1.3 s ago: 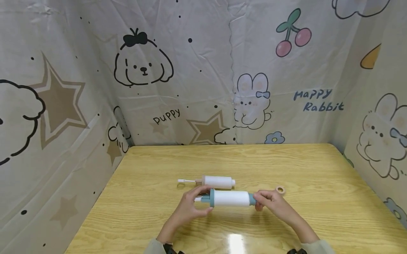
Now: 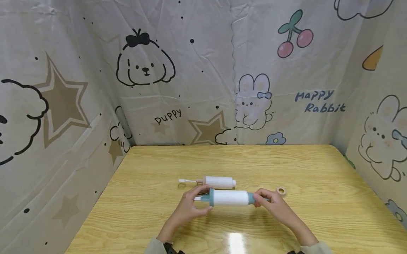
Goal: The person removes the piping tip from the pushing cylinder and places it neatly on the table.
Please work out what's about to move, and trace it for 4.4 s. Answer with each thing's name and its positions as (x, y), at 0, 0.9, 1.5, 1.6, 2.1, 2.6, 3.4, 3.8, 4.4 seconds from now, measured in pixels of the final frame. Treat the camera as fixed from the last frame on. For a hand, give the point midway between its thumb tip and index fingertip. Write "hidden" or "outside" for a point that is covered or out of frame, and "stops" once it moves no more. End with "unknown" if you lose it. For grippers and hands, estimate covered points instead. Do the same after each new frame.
white piping cylinder with teal plunger: (225, 198) (223, 196) (223, 197) (223, 196) (222, 196) (218, 204) stops
left hand: (212, 195) (210, 194) (209, 193) (209, 193) (207, 193) (205, 199) (204, 202) (203, 202) (208, 192)

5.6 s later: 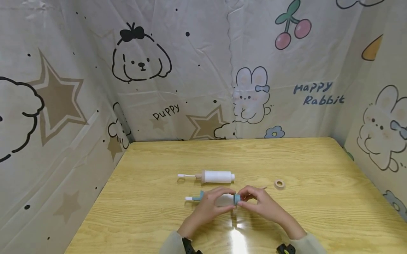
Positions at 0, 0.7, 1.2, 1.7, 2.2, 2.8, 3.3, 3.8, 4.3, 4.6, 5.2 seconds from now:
teal screw ring: (237, 200) (234, 195) (235, 199) (235, 201) (234, 197) (238, 197) (251, 197) (266, 196) (280, 196) (286, 197) (293, 198)
teal piping tip: hidden (242, 197) (240, 200) (230, 201) (228, 197) (229, 197) (229, 195) (237, 195) (248, 194) (256, 195) (264, 198)
left hand: (234, 198) (231, 194) (232, 197) (232, 198) (230, 196) (228, 196) (228, 193) (236, 194) (246, 193) (254, 194) (261, 196)
right hand: (236, 197) (244, 197) (242, 199) (241, 200) (234, 194) (237, 194) (249, 194) (264, 194) (277, 193) (284, 193) (290, 194)

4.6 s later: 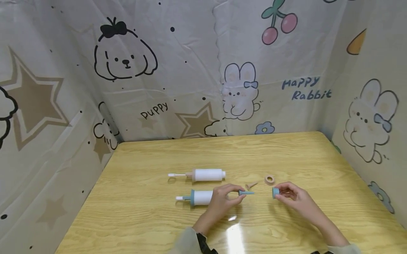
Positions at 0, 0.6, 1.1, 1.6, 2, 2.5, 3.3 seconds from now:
teal screw ring: (275, 193) (282, 194) (280, 196) (281, 201) stops
teal piping tip: (245, 193) (254, 194) (254, 195) (255, 195) (256, 197) (258, 201) (259, 203)
left hand: (243, 191) (251, 193) (251, 193) (252, 194) (254, 195) (256, 199) (255, 201)
right hand: (273, 189) (280, 190) (275, 196) (276, 199) stops

